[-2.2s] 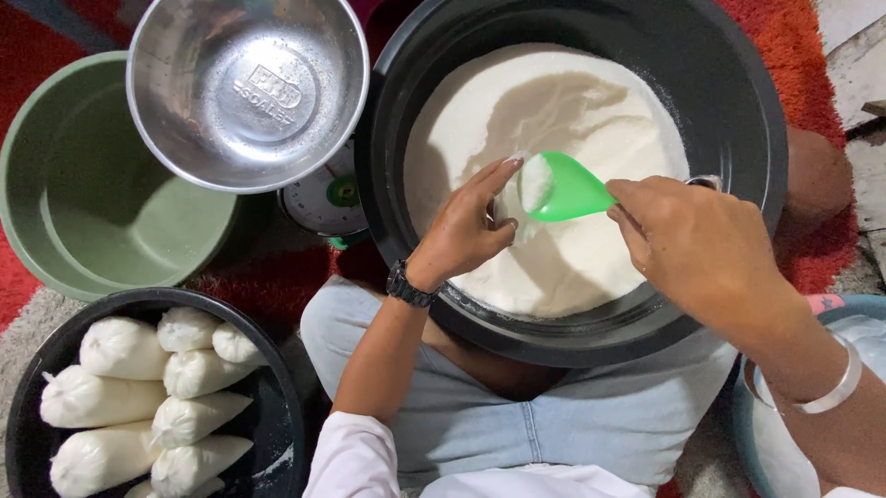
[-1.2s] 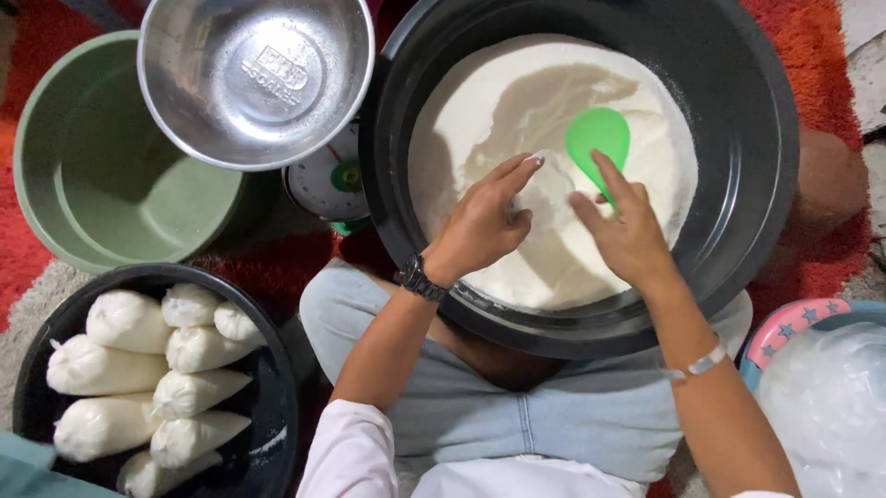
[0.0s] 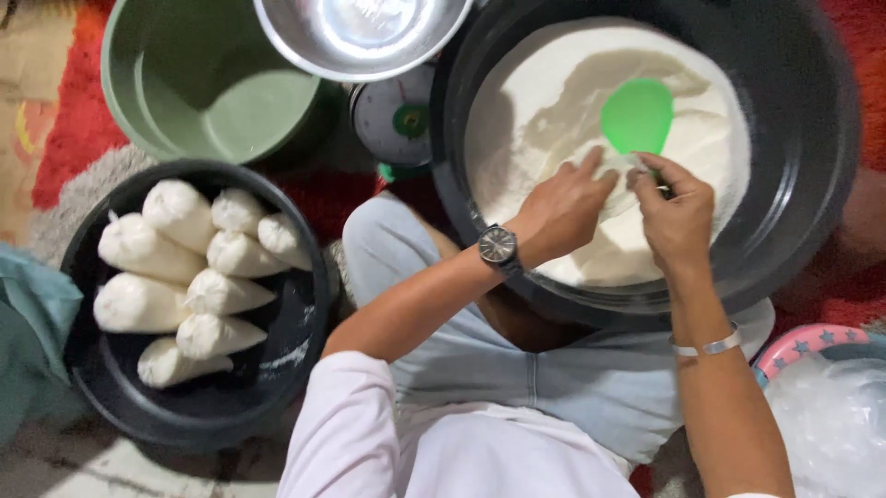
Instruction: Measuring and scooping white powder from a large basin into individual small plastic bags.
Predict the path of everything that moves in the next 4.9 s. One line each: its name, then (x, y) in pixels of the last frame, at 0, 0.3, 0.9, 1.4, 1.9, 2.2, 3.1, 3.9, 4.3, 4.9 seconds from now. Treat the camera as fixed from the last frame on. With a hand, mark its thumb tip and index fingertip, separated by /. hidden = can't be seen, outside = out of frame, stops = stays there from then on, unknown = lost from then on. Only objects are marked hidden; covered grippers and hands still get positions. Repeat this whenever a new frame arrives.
green plastic scoop: (638, 131) (657, 130) (696, 140) (661, 206) (621, 225) (635, 222) (655, 195) (654, 187) (649, 188) (655, 184)
small clear plastic bag of white powder: (609, 187) (606, 186) (617, 188) (585, 185) (580, 184) (582, 184) (572, 186) (578, 183) stops
left hand: (588, 199)/(603, 182) (571, 196)/(591, 168) (570, 202)/(600, 158) (558, 192)/(583, 139) (554, 199)/(580, 141) (556, 199)/(582, 140) (553, 206)/(580, 155) stops
right hand: (636, 178)/(638, 153) (640, 184)/(638, 157) (666, 192)/(668, 161) (665, 223)/(671, 213) (618, 221)/(615, 215) (638, 234)/(635, 226) (682, 223)/(680, 206) (665, 211)/(675, 209) (665, 213)/(675, 216) (673, 211)/(685, 218)

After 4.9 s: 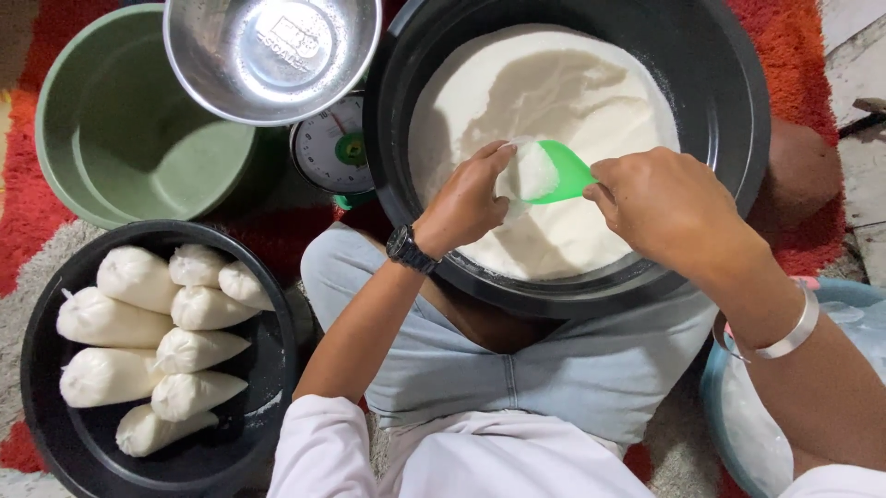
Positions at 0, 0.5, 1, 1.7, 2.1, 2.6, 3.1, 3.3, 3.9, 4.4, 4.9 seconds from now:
green plastic scoop: (565, 174) (559, 166) (577, 187) (579, 201) stops
small clear plastic bag of white powder: (518, 176) (514, 182) (517, 180) (533, 180) (537, 174) (565, 170) (580, 176) (585, 174) (602, 167) (590, 171) (590, 150)
left hand: (493, 205)/(512, 150) (503, 200)/(505, 139) (499, 202)/(512, 145) (495, 202)/(506, 193) (508, 183)/(488, 171) (543, 147)/(557, 140) (558, 165)/(575, 157) (595, 177)/(603, 159) (564, 153)/(562, 151) (521, 146)/(523, 134) (519, 125)/(540, 162)
right hand: (601, 193)/(614, 198) (595, 186)/(599, 173) (580, 169)/(607, 143) (564, 140)/(558, 141) (568, 145)/(560, 153) (605, 146)/(599, 149) (546, 164)/(537, 165) (546, 158)/(539, 159) (627, 142)/(610, 137) (669, 144)/(648, 140) (695, 114)/(665, 108)

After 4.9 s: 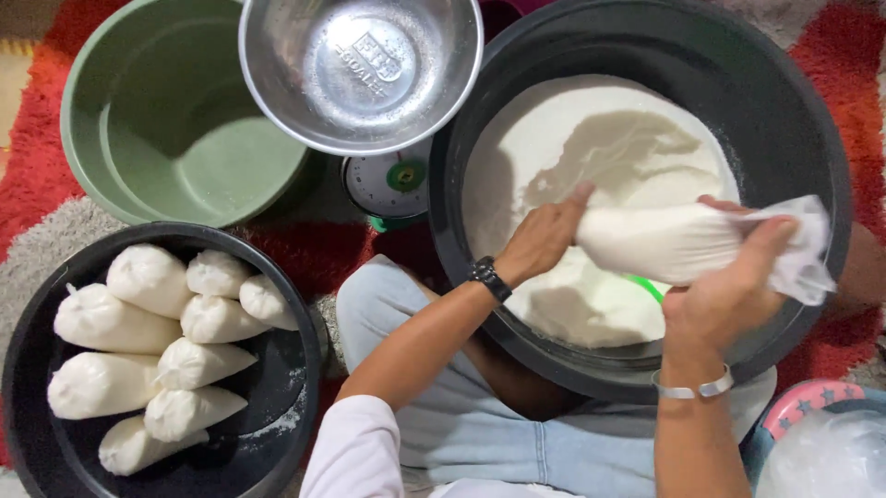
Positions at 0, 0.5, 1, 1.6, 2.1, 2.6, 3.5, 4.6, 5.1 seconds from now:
small clear plastic bag of white powder: (671, 242) (694, 171) (411, 10) (361, 34) (378, 46) (391, 85) (391, 85) hidden hidden
left hand: (587, 193)/(592, 225) (597, 290)/(567, 281) (575, 270)/(562, 273) (577, 262)/(573, 264) (569, 257)/(562, 249) (564, 232)/(560, 231) (572, 227)/(571, 227) (578, 221)/(569, 236) (616, 256)/(592, 256)
right hand: (788, 225)/(748, 207) (824, 145)/(801, 130) outside outside (477, 9)/outside (619, 217)/(639, 193) (630, 211)/(635, 195) unknown

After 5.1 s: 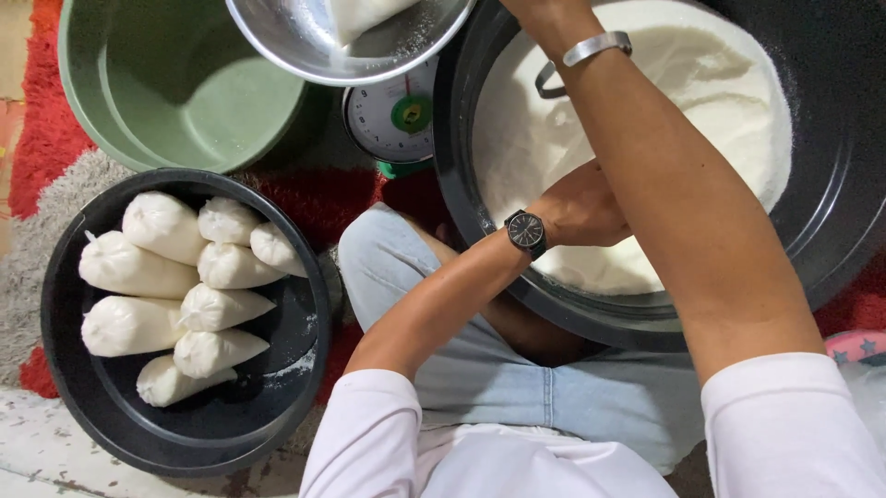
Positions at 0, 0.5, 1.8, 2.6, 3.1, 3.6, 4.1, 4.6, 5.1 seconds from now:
small clear plastic bag of white powder: hidden (549, 56) (660, 295) (700, 310) (698, 306) (684, 306) (683, 309) (679, 308) (687, 306)
left hand: (653, 208)/(624, 208) (625, 204)/(610, 204) (598, 254)/(623, 250) (624, 269)/(699, 238) (644, 268)/(641, 269) (637, 275)/(640, 273) (652, 275)/(651, 268) (644, 266)/(636, 277) (642, 278)/(639, 276)

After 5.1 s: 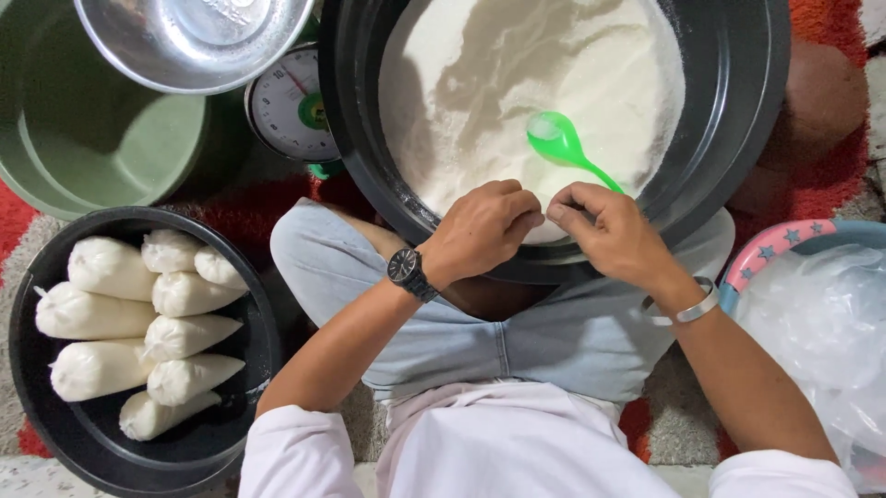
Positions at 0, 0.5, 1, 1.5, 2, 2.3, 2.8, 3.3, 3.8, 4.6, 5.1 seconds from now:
small clear plastic bag of white powder: (545, 224) (537, 226) (531, 230) (535, 235) (536, 222) (519, 227) (517, 226) (510, 233) (515, 225) (520, 225) (524, 222)
left hand: (531, 213)/(532, 212) (534, 219)/(537, 205) (525, 213)/(529, 216) (531, 225)/(534, 222) (519, 208)/(519, 196) (508, 209)/(500, 200) (504, 242)/(496, 219) (512, 217)/(514, 221) (505, 214)/(522, 199) (515, 199)/(522, 201) (521, 212)/(522, 211)
right hand: (558, 211)/(552, 219) (552, 213)/(542, 212) (546, 217)/(541, 213) (567, 221)/(567, 228) (552, 196)/(553, 220) (527, 185)/(521, 197) (523, 188)/(514, 195) (522, 217)/(504, 215) (530, 215)/(524, 226) (539, 209)/(531, 205) (536, 205)/(532, 205)

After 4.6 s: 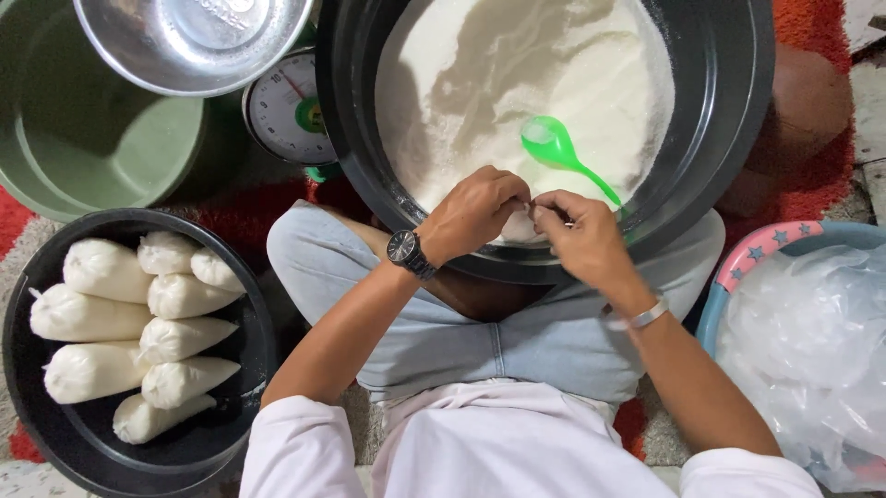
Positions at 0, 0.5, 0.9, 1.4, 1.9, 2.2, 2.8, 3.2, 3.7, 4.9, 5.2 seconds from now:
small clear plastic bag of white powder: (521, 225) (524, 223) (518, 211) (521, 206) (528, 202) (522, 173) (547, 148) (534, 167) (532, 173) (471, 212) (333, 228)
left hand: (515, 200)/(522, 202) (522, 212)/(523, 212) (501, 206)/(494, 206) (502, 203)/(501, 206) (534, 179)/(529, 178) (482, 127)/(546, 115) (488, 123)/(533, 136) (480, 131)/(518, 145) (505, 133)/(524, 148) (498, 256)/(455, 160) (381, 248)/(282, 179)
right hand: (540, 210)/(531, 206) (537, 206)/(532, 207) (542, 212)/(544, 219) (551, 204)/(547, 211) (539, 177)/(528, 176) (532, 157)/(528, 159) (579, 140)/(576, 128) (556, 148)/(555, 145) (554, 148)/(551, 150) (503, 196)/(497, 178) (364, 213)/(346, 193)

